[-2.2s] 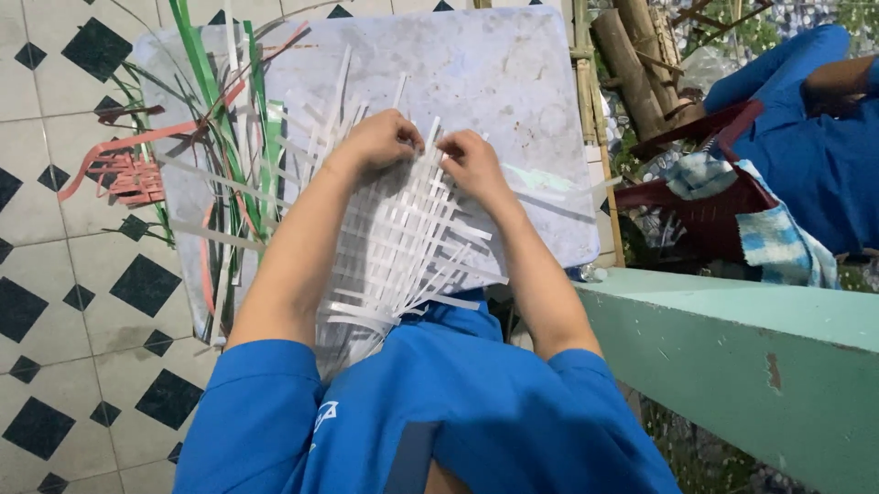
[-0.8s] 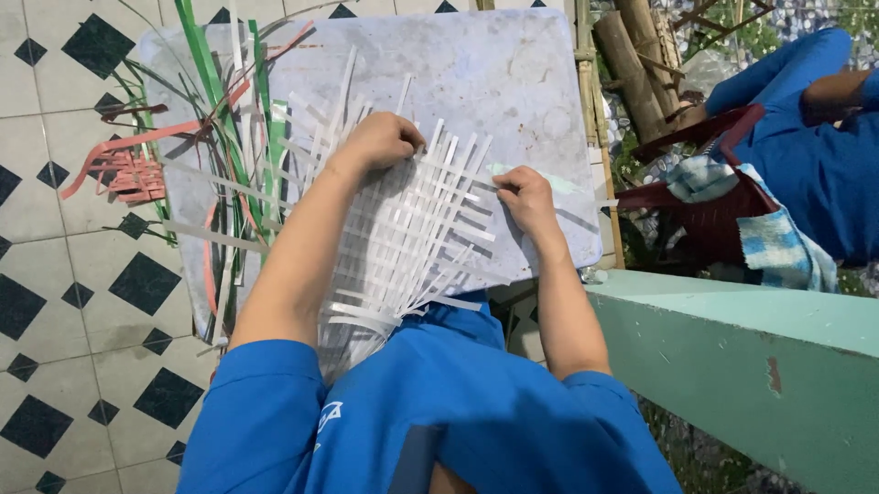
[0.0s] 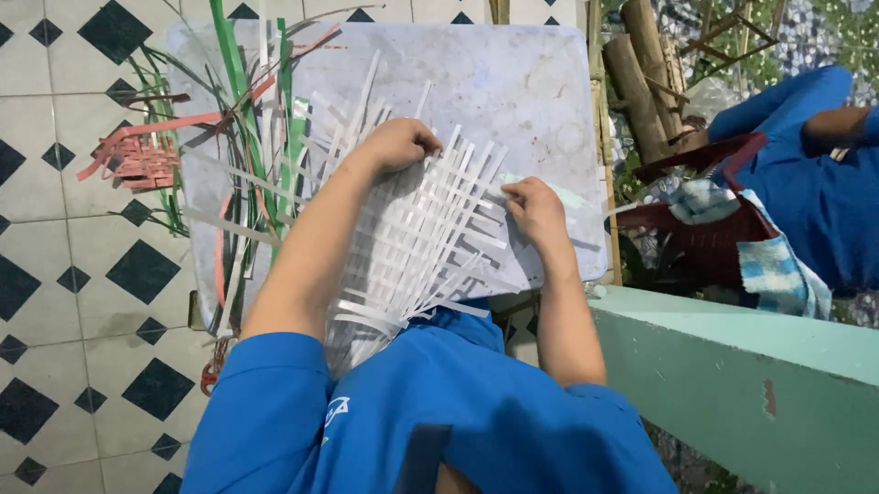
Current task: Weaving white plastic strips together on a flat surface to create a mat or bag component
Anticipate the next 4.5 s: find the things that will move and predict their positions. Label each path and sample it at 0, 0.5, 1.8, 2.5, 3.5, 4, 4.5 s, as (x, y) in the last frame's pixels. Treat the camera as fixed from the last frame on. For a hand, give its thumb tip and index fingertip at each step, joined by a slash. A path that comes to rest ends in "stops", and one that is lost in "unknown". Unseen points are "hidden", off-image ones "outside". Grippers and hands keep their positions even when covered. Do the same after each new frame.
left hand: (417, 155)/(438, 152) (419, 156)/(438, 151) (424, 159)/(439, 144) (426, 156)/(438, 148) (433, 128)/(437, 120) (426, 152)/(437, 135) (422, 150)/(436, 141)
right hand: (510, 205)/(502, 190) (508, 201)/(499, 191) (503, 205)/(497, 191) (482, 192)/(465, 166) (447, 187)/(438, 169) (448, 189)/(435, 165) (488, 202)/(487, 182)

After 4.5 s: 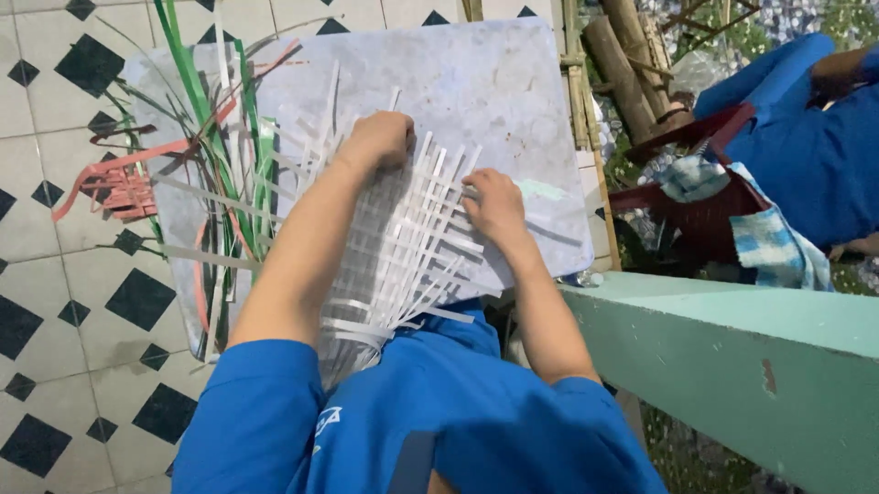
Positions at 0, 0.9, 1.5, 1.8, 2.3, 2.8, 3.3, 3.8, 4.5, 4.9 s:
long white plastic strip: (478, 191) (466, 189) (465, 191) stops
left hand: (394, 157)/(408, 146) (399, 161)/(404, 154) (388, 164)/(410, 153) (387, 164)/(408, 155) (385, 163)/(409, 154) (388, 164)/(411, 154) (385, 162)/(404, 149) (382, 165)/(395, 156) stops
right hand: (466, 203)/(464, 183) (459, 196)/(454, 186) (457, 197)/(452, 185) (456, 198)/(450, 185) (455, 198)/(450, 186) (455, 199)/(451, 184) (456, 198)/(451, 185) (456, 199)/(450, 187) stops

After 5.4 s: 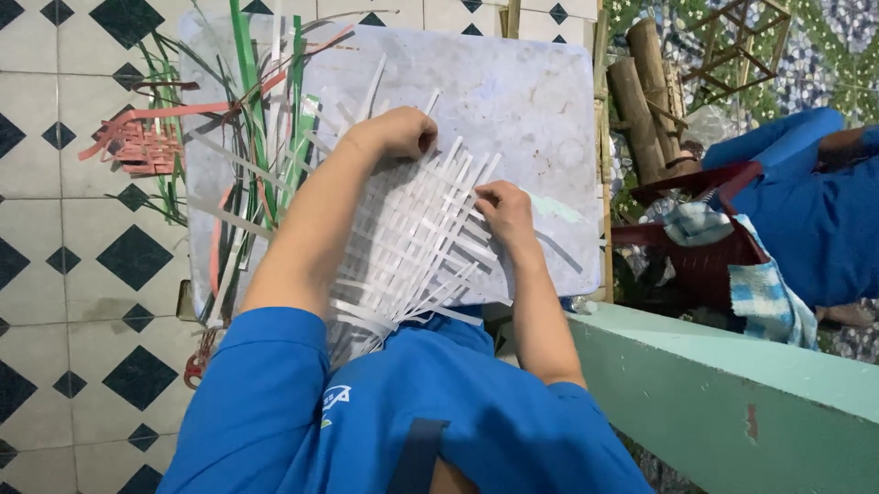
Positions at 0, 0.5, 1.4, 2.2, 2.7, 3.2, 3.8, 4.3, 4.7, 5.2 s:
left hand: (411, 160)/(422, 157) (411, 160)/(423, 157) (412, 162)/(423, 157) (413, 159)/(426, 155) (417, 163)/(426, 156) (416, 162)/(425, 157) (413, 159)/(422, 146) (412, 141)/(419, 134) (418, 150)/(427, 134) (409, 137)/(419, 134)
right hand: (475, 202)/(476, 189) (474, 202)/(474, 195) (488, 207)/(482, 198) stops

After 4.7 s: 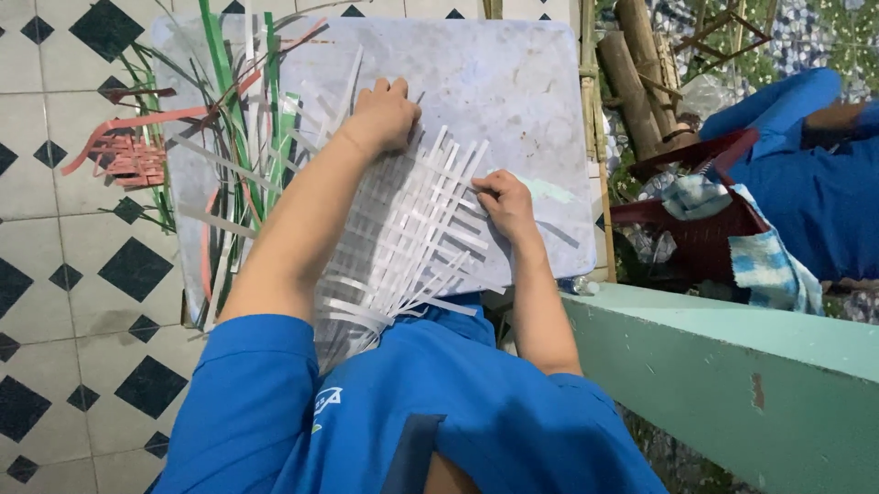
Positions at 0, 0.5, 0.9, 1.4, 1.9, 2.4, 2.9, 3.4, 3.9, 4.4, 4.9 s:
left hand: (402, 141)/(410, 124) (391, 127)/(401, 124) (395, 130)/(406, 131) (395, 128)/(409, 132) (402, 143)/(416, 127) (393, 120)/(414, 118) (384, 106)/(404, 117) (404, 115)/(404, 119) (390, 121)/(409, 115) (390, 136)/(407, 114) (390, 124)/(406, 114)

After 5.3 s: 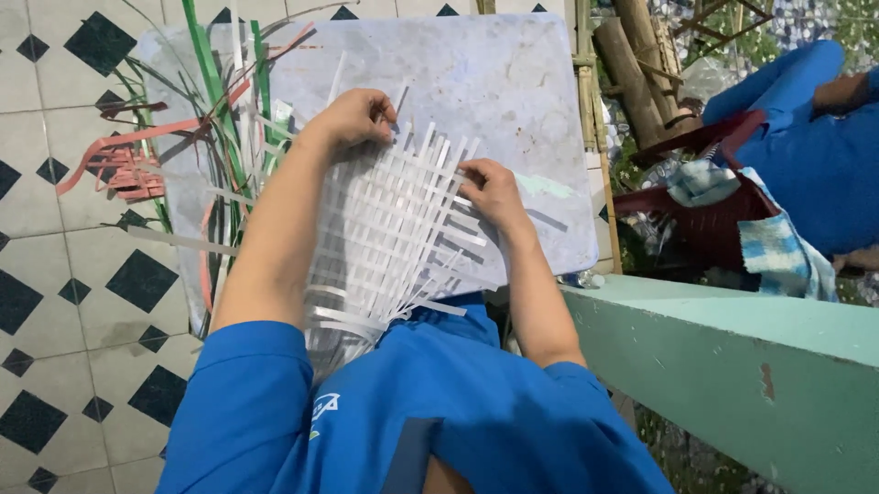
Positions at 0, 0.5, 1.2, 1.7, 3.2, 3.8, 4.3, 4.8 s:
left hand: (385, 142)/(391, 124) (391, 150)/(394, 130) (365, 129)/(380, 119) (369, 133)/(380, 124) (381, 154)/(390, 134) (379, 156)/(384, 140) (380, 158)/(387, 144) (381, 156)/(398, 139)
right hand: (462, 186)/(459, 169) (468, 190)/(463, 178) (466, 191)/(462, 181) (469, 193)/(464, 184) stops

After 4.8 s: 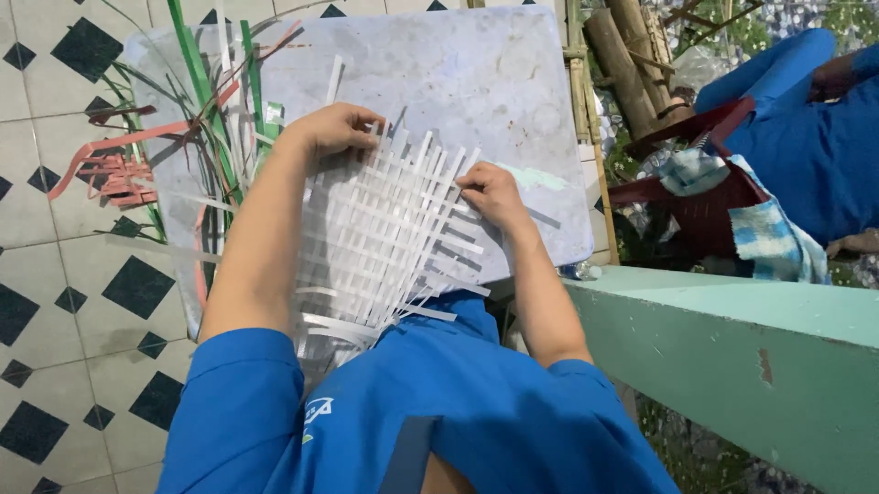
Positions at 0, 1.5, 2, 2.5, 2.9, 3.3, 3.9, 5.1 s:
left hand: (372, 153)/(388, 135) (356, 139)/(376, 120) (356, 139)/(364, 120) (361, 137)/(366, 132) (360, 146)/(366, 135) (363, 153)/(370, 134) (371, 157)/(367, 128) (367, 142)/(376, 122)

